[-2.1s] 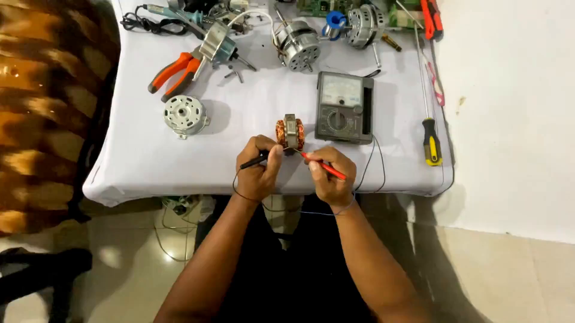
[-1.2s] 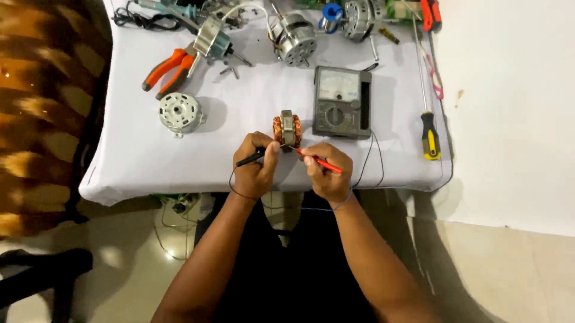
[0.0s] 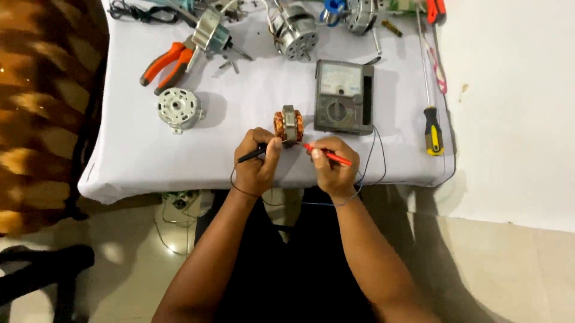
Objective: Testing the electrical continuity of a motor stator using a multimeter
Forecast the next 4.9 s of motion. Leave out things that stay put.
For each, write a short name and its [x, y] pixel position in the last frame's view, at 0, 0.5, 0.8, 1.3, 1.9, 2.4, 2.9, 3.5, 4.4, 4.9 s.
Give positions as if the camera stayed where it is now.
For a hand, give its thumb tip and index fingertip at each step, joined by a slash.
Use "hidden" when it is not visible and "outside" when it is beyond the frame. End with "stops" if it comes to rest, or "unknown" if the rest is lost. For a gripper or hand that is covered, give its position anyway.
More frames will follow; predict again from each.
red multimeter probe: [328, 155] [326, 154] [331, 149] [326, 154] [324, 153] [323, 152] [325, 153] [325, 153] [329, 140] [326, 138]
left hand: [276, 138]/[274, 143] [278, 138]/[275, 144] [275, 139]/[273, 144] [280, 144]/[277, 142] [279, 143]/[278, 141] [281, 142]/[279, 141] [282, 143]/[280, 140] [277, 141]/[275, 140] [254, 128]/[261, 116] [258, 131]/[268, 121]
right hand: [315, 148]/[312, 145] [313, 147]/[311, 145] [321, 146]/[321, 140] [312, 151]/[313, 149] [309, 151]/[309, 148] [310, 149]/[308, 146] [311, 149]/[312, 146] [313, 148]/[313, 146] [319, 134]/[312, 127] [304, 143]/[312, 131]

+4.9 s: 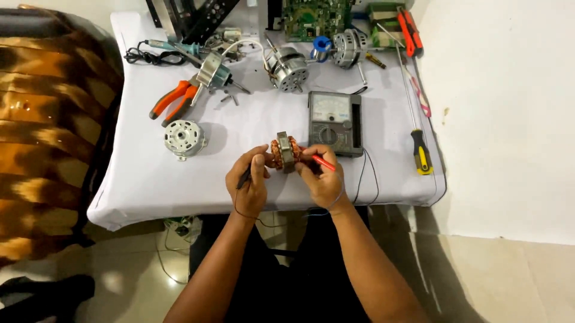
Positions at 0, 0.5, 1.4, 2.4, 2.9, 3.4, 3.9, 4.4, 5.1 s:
red multimeter probe: [320, 161] [322, 158] [321, 159] [322, 160] [326, 161] [335, 158] [329, 157] [326, 158] [315, 173]
black multimeter probe: [245, 175] [250, 170] [243, 163] [246, 168] [229, 163] [232, 162] stops
left hand: [256, 155]/[265, 146] [275, 161]/[263, 140] [250, 147]/[251, 133] [250, 151]/[245, 141] [245, 153]/[256, 146] [245, 153]/[253, 147] [246, 152]/[250, 154] stops
right hand: [300, 165]/[307, 155] [298, 170]/[309, 151] [301, 161]/[310, 151] [308, 157]/[310, 146] [317, 158]/[313, 146] [322, 155]/[320, 150] [318, 156]/[316, 152] [315, 155]/[313, 152] [302, 168]/[303, 163]

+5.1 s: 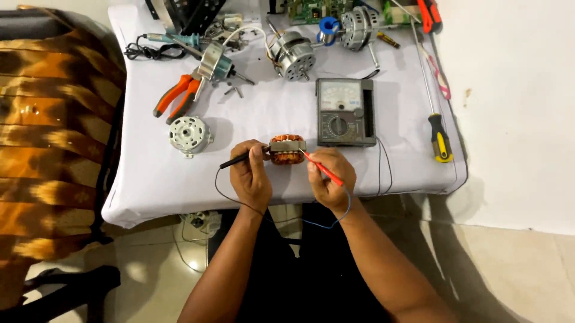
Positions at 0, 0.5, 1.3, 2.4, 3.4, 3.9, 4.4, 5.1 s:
red multimeter probe: [323, 169] [311, 179] [302, 175] [308, 175] [304, 176] [305, 177] [307, 177] [317, 176]
right hand: [310, 163]/[311, 158] [301, 171]/[302, 165] [293, 169]/[293, 158] [299, 171]/[298, 160] [294, 171]/[293, 159] [295, 175]/[297, 163] [295, 171]/[299, 161] [305, 170]/[304, 163]

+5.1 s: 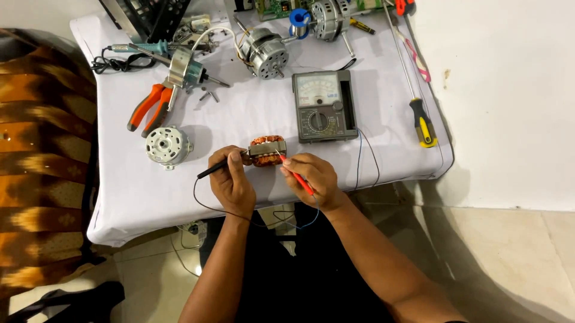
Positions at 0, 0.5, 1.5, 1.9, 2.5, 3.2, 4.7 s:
red multimeter probe: [297, 176] [307, 172] [309, 171] [308, 171] [308, 169] [308, 167] [311, 153]
right hand: [285, 171]/[283, 164] [295, 164]/[295, 161] [295, 162]/[297, 160] [294, 163]/[295, 162] [295, 160]/[297, 159] [296, 158]/[296, 156] [283, 163]/[294, 137]

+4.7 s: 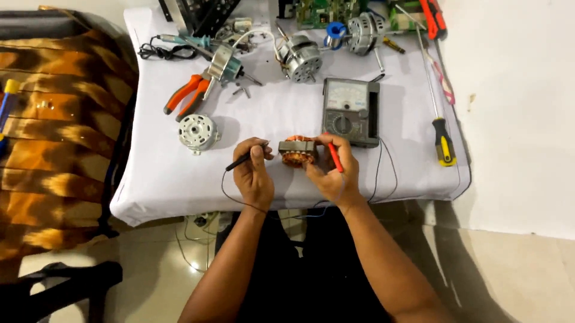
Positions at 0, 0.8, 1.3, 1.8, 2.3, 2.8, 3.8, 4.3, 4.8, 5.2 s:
red multimeter probe: [334, 156] [336, 163] [351, 165] [352, 165] [354, 164] [354, 164] [345, 164] [332, 166] [338, 162] [331, 166]
black multimeter probe: [242, 160] [252, 162] [255, 161] [254, 162] [256, 163] [256, 162] [264, 164] [272, 168] [266, 162] [272, 166]
left hand: [253, 148]/[261, 145] [269, 152]/[270, 150] [274, 153]/[273, 150] [276, 153]/[274, 151] [277, 154]/[277, 152] [276, 153]/[275, 152] [284, 156]/[285, 153] [295, 159]/[294, 156] [284, 154]/[289, 159] [291, 158]/[292, 157]
right hand: [306, 163]/[321, 140] [317, 161]/[319, 144] [338, 161]/[335, 155] [339, 159]/[337, 158] [339, 158]/[336, 157] [339, 158]/[336, 158] [331, 159]/[328, 158] [316, 161]/[314, 157] [327, 158]/[320, 156] [318, 163]/[315, 159]

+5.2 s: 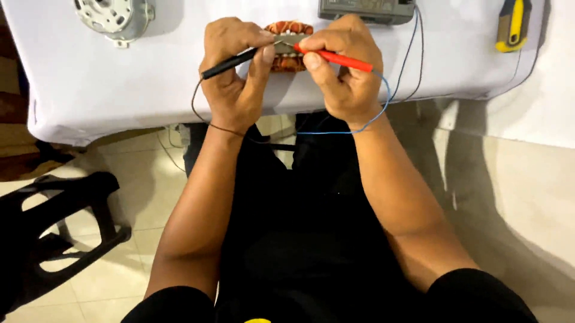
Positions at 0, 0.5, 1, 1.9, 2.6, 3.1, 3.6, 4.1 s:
red multimeter probe: [334, 57] [339, 54] [354, 47] [355, 43] [362, 44] [363, 51] [351, 63] [356, 62]
black multimeter probe: [233, 62] [233, 63] [218, 58] stops
left hand: [265, 45]/[267, 44] [268, 48]/[270, 47] [251, 40]/[253, 37] [248, 43]/[253, 41] [249, 42]/[251, 42] [254, 43]/[252, 39] stops
right hand: [312, 53]/[306, 46] [315, 49]/[309, 44] [333, 42]/[325, 42] [333, 43]/[326, 41] [339, 40]/[333, 44] [343, 40]/[345, 30] [327, 51]/[330, 50] [332, 49]/[334, 48]

